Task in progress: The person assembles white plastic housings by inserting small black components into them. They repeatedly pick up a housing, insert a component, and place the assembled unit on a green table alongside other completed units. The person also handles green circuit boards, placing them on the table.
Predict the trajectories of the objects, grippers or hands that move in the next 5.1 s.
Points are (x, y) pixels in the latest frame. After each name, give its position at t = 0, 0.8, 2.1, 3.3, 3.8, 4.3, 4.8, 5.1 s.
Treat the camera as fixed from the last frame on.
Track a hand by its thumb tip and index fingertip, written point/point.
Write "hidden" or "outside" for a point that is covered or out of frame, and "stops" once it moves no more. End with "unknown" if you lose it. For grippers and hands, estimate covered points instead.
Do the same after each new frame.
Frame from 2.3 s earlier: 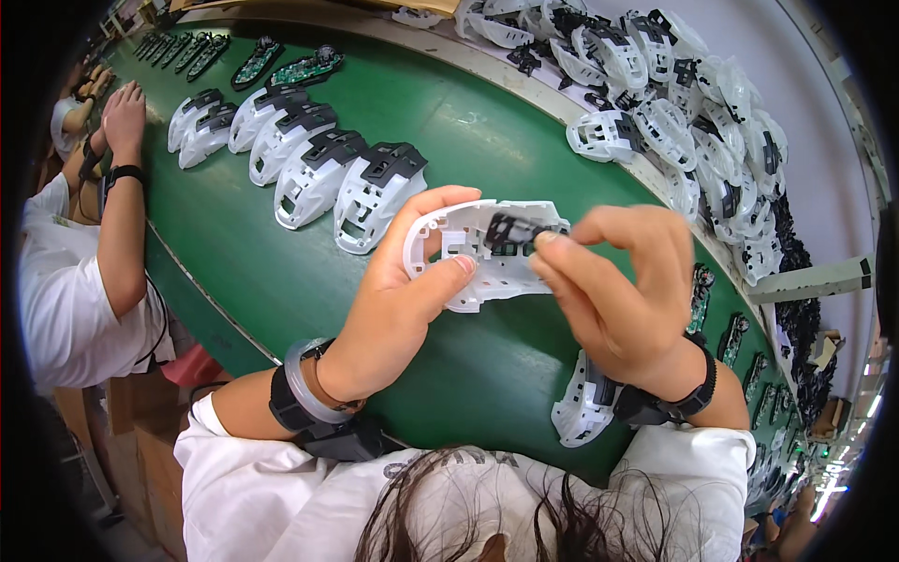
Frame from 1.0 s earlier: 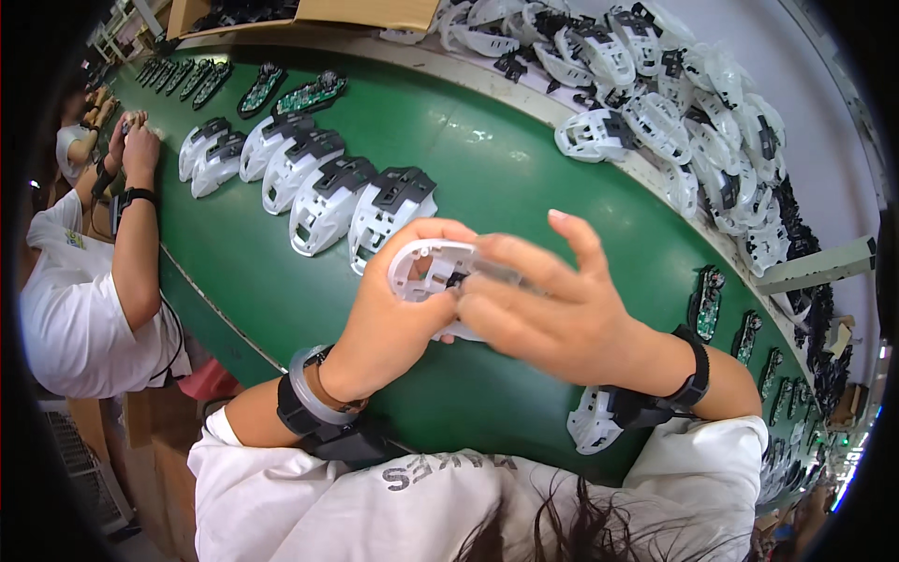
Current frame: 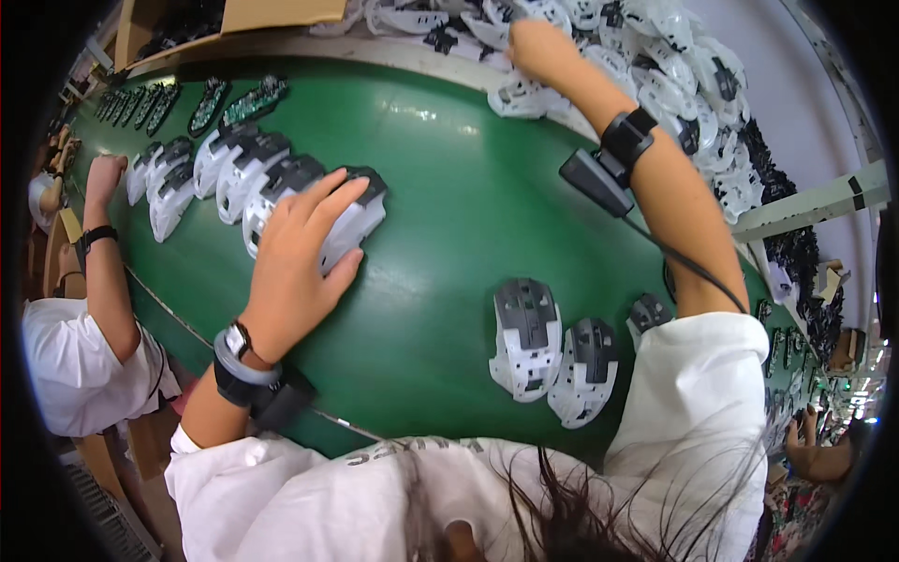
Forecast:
white mouse housing with black top: (527, 339) (527, 339) (525, 348) (577, 342) stops
white mouse housing with black top: (351, 219) (347, 242) (347, 242) (417, 249) (401, 262) (397, 270) (366, 270) (405, 306)
small black plastic insert: hidden (516, 231) (577, 262) (431, 254) (404, 260) (386, 264) hidden hidden
left hand: (343, 255)/(357, 184) (448, 299)/(447, 233) (532, 374)/(542, 292) (402, 267)/(420, 239) (395, 283)/(406, 203) (378, 283)/(391, 212) (358, 289)/(381, 239) (377, 334)/(410, 286)
right hand: (517, 51)/(516, 50) (545, 245)/(528, 234) (592, 273)/(587, 252) (468, 269)/(476, 251) (443, 272)/(453, 264) (430, 284)/(425, 254) (382, 312)/(365, 297) (505, 229)/(455, 189)

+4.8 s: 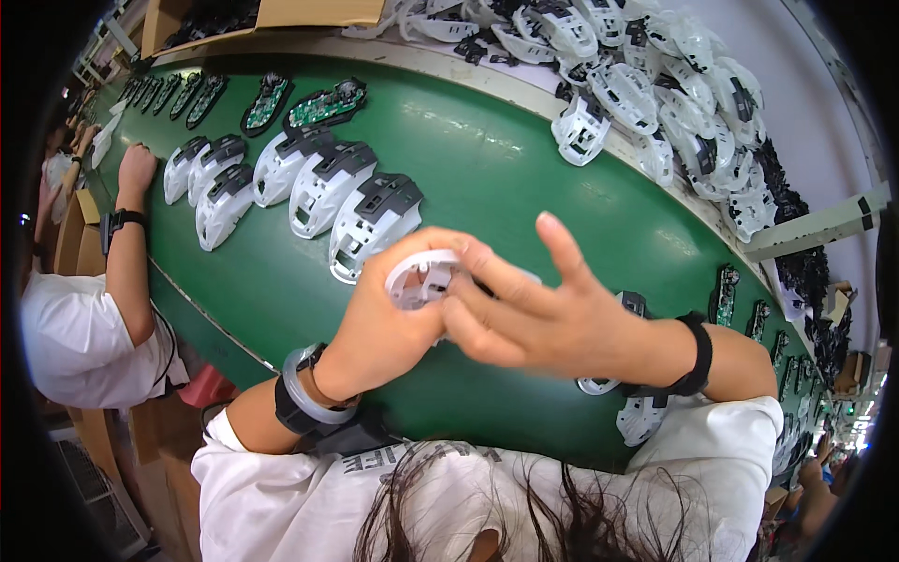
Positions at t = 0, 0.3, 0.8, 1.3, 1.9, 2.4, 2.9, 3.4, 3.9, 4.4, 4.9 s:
white mouse housing with black top: (447, 282) (480, 317) (553, 372) stops
white mouse housing with black top: (374, 225) (374, 225) (374, 225) (374, 225) (374, 225) (374, 225) (374, 225) (374, 225) (374, 225) (374, 225) (474, 246)
white mouse housing with black top: (580, 131) (580, 131) (628, 129) (655, 187) (548, 99) (542, 87) stops
bunch of small black plastic inserts: hidden hidden (588, 117) (578, 153) (479, 106) (539, 181) (524, 224) (592, 246) hidden hidden hidden
small black plastic insert: hidden hidden hidden hidden hidden hidden (695, 263) (679, 350) (676, 353) (506, 266) (506, 260)
left hand: (452, 301)/(479, 257) (462, 342)/(505, 300) (516, 188)/(554, 142) (597, 155)/(573, 91) (505, 81)/(501, 96) (527, 86)/(574, 143) (553, 253)/(552, 245) (578, 273)/(591, 243) (649, 286)/(711, 225) (424, 307)/(411, 227) (447, 167)/(516, 197)
right hand: (473, 322)/(465, 308) (583, 254)/(554, 219) (628, 156)/(634, 97) (644, 218)/(668, 159) (550, 123)/(567, 77) (556, 145)/(541, 130) (700, 278)/(705, 262) (688, 362)/(676, 344) (687, 347)/(676, 346) (534, 252)/(531, 244) (547, 273)/(556, 254)

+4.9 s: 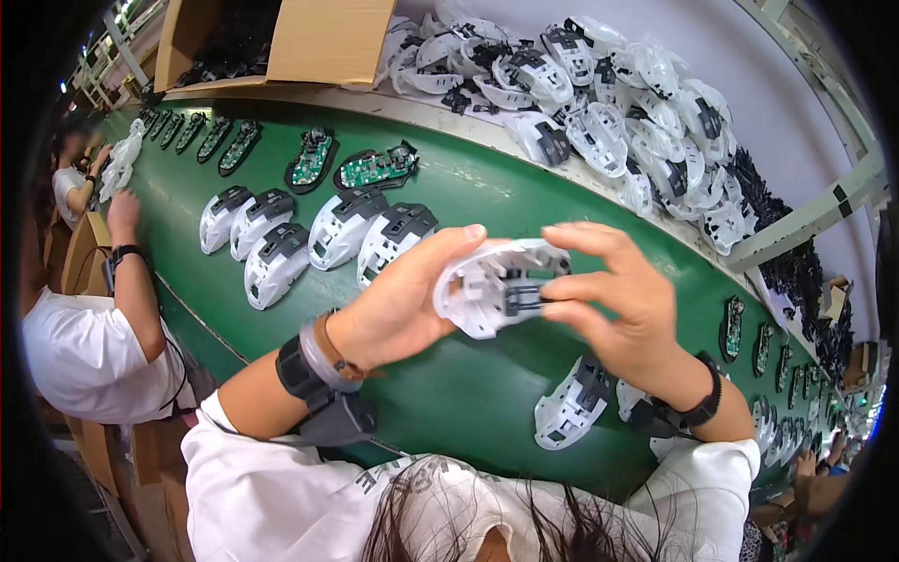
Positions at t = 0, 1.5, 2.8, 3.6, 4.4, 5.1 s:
white mouse housing with black top: (499, 287) (460, 307) (448, 318) (482, 373) stops
white mouse housing with black top: (395, 242) (395, 242) (395, 242) (395, 242) (372, 264) (402, 255)
small black plastic insert: (523, 296) (478, 318) (456, 315) hidden hidden hidden
small black plastic insert: hidden hidden hidden hidden (463, 97) (409, 254)
left hand: (474, 224)/(527, 245) (449, 326)/(473, 266) (440, 328)/(466, 283) (418, 302)/(442, 224) (331, 234)/(386, 211) (392, 264)/(403, 211)
right hand: (555, 305)/(562, 290) (492, 321)/(504, 266) (477, 344)/(485, 246) (486, 105)/(477, 92) (471, 99)/(471, 94) (439, 268)/(415, 240)

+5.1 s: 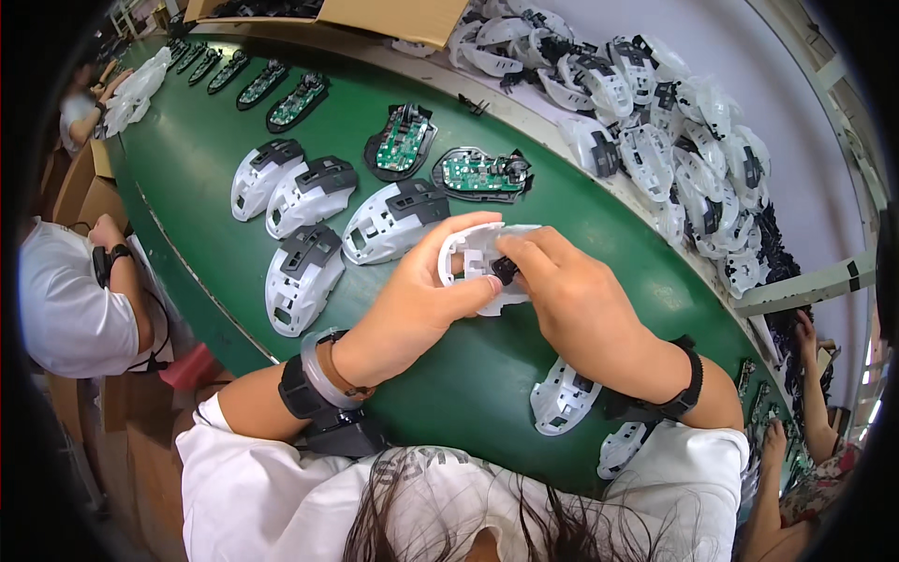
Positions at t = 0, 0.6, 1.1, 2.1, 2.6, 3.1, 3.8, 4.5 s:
white mouse housing with black top: (492, 267) (472, 273) (469, 277) (463, 289) (456, 293) (521, 369) stops
white mouse housing with black top: (393, 221) (393, 221) (393, 221) (393, 221) (393, 221) (393, 221) (449, 238) (451, 268)
small black plastic insert: (504, 268) (483, 278) (471, 279) (469, 287) (456, 290) hidden hidden hidden
small black plastic insert: (473, 104) (473, 104) (473, 104) (473, 104) (473, 104) (473, 104) (509, 242) (444, 260)
left hand: (495, 281)/(499, 223) (465, 286)/(483, 226) (460, 288)/(478, 232) (453, 302)/(470, 237) (438, 302)/(473, 255) (478, 434)/(560, 373) (429, 223)/(473, 209) (440, 287)/(471, 228)
right hand: (528, 286)/(516, 258) (527, 293)/(508, 264) (511, 305)/(498, 275) (488, 299)/(506, 265) (474, 313)/(492, 264) (547, 178)/(550, 139) (552, 273)/(540, 250) (499, 299)/(485, 266)

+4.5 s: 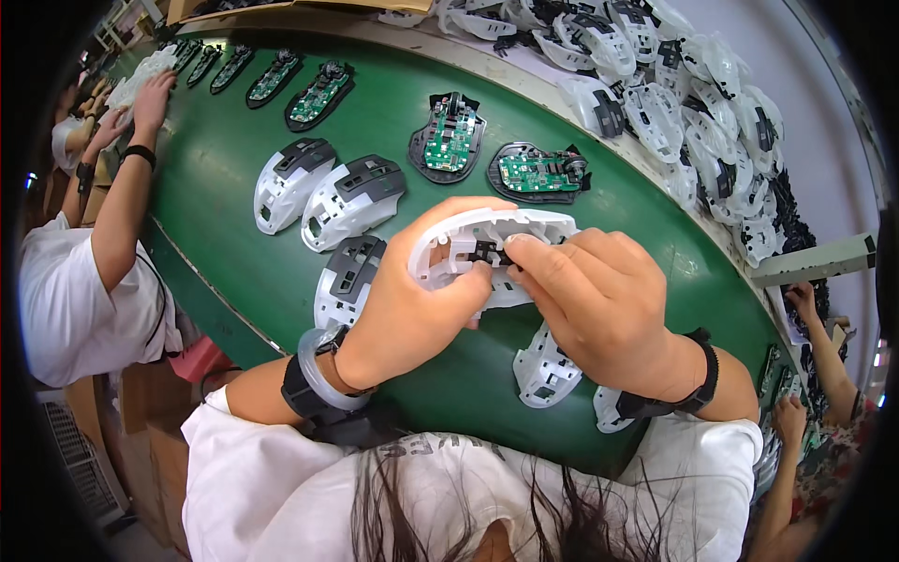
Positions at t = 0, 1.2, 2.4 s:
white mouse housing with black top: (490, 253) (494, 281) (457, 272)
left hand: (480, 272)/(506, 213) (479, 302)/(511, 233) (451, 269)/(469, 235)
right hand: (536, 280)/(524, 252) (513, 297)/(542, 264) (521, 326)/(483, 292)

